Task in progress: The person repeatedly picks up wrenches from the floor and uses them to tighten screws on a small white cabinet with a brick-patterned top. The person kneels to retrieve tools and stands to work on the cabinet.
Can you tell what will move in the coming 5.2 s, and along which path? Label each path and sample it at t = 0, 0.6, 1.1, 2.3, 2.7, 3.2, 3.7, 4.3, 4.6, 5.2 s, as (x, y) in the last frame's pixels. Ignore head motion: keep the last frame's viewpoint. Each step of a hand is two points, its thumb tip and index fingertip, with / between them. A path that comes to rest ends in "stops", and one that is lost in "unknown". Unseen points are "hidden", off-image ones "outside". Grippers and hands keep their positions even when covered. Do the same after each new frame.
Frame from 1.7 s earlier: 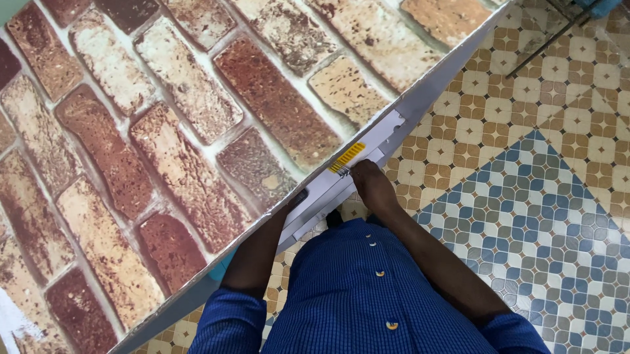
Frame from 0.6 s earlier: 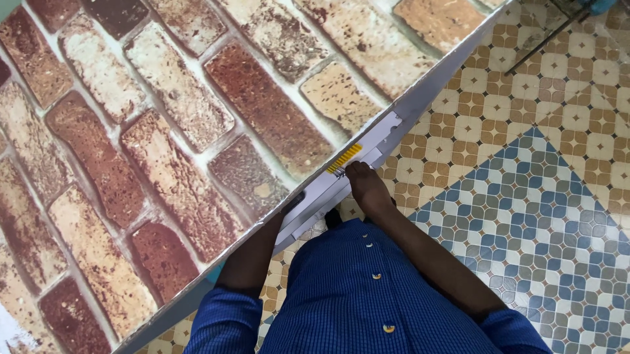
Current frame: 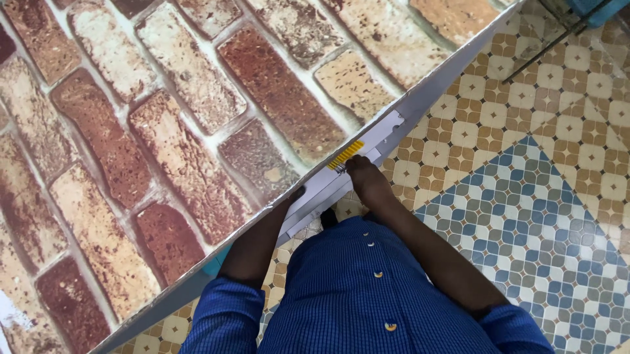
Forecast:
left hand: (298, 139)/(297, 138) (303, 150)/(302, 149) (323, 169)/(321, 170) (445, 276)/(454, 242) outside outside outside outside outside outside
right hand: (353, 174)/(348, 165) (355, 172)/(356, 163) (359, 183)/(362, 166) (454, 277)/(461, 254) outside outside outside outside outside outside

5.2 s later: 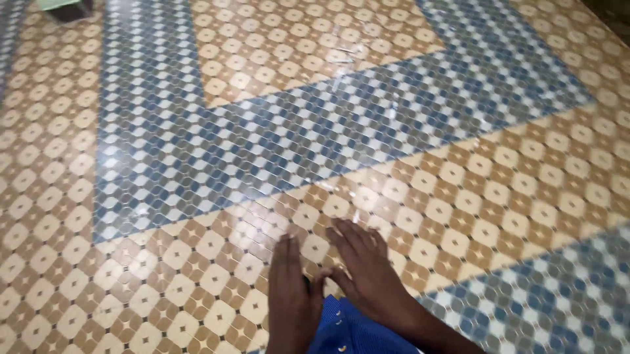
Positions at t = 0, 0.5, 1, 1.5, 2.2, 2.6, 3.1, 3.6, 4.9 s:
left hand: (327, 269)/(293, 239) (255, 130)/(234, 104) (227, 20)/(205, 3) outside outside outside outside (248, 12)/(248, 12) (258, 40)/(259, 43)
right hand: (329, 270)/(331, 229) (270, 128)/(275, 103) (225, 9)/outside outside outside outside outside (251, 12)/(251, 14) (259, 39)/(259, 41)

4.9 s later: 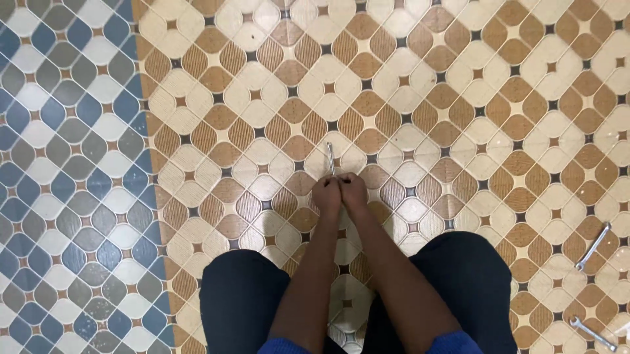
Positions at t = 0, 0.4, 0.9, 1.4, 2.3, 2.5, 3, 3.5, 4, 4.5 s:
silver combination wrench: (332, 162) (345, 107) (341, 89) hidden hidden hidden hidden hidden hidden hidden
left hand: (333, 178)/(333, 176) (343, 139)/(342, 129) (342, 130)/(334, 111) unknown
right hand: (337, 179)/(336, 180) (345, 138)/(342, 132) (353, 120)/(339, 116) unknown

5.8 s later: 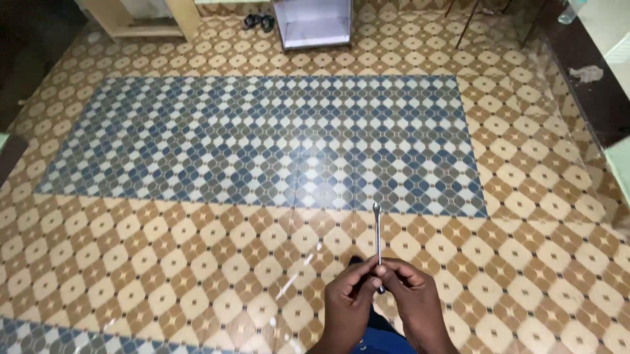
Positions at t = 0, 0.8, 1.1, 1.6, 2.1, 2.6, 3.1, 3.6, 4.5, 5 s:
silver combination wrench: (379, 247) (322, 51) (313, 0) outside outside outside outside outside outside outside
left hand: (377, 278)/(376, 258) (326, 69)/(326, 60) (311, 8)/outside outside outside outside outside outside outside outside
right hand: (383, 272)/(375, 264) (326, 57)/(322, 62) (317, 9)/(314, 15) outside outside outside outside outside outside outside

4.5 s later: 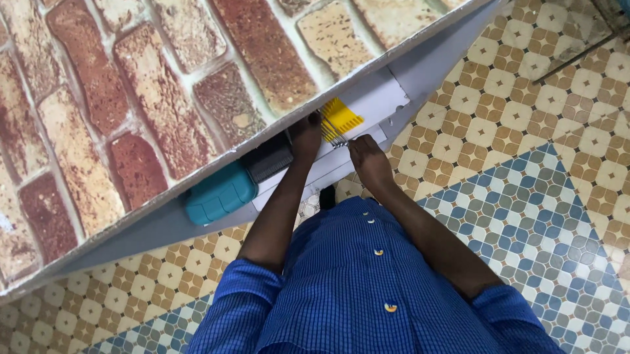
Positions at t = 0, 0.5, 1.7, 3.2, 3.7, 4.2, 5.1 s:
left hand: (317, 113)/(309, 111) (313, 108)/(303, 109) (317, 106)/(306, 98) (333, 137)/(318, 109) (332, 136)/(318, 109) (328, 132)/(314, 115) (327, 105)/(328, 98)
right hand: (353, 151)/(352, 146) (351, 148)/(349, 144) (341, 154)/(339, 147) (346, 153)/(348, 151) (344, 152)/(346, 148) (346, 150)/(343, 150) (340, 153)/(338, 152)

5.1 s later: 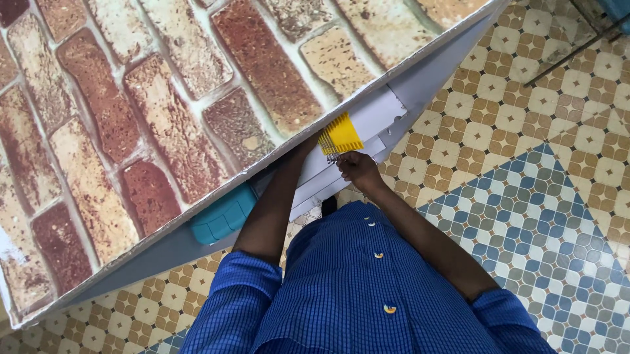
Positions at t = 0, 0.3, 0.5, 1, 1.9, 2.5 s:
left hand: (326, 119)/(326, 112) (327, 122)/(325, 114) (329, 120)/(328, 112) (325, 120)/(324, 113) (322, 126)/(316, 119) (317, 133)/(312, 131)
right hand: (341, 165)/(339, 164) (339, 164)/(338, 163) (337, 164)/(338, 163) (335, 167)/(337, 163) (365, 138)/(366, 134) (370, 160)/(369, 151)

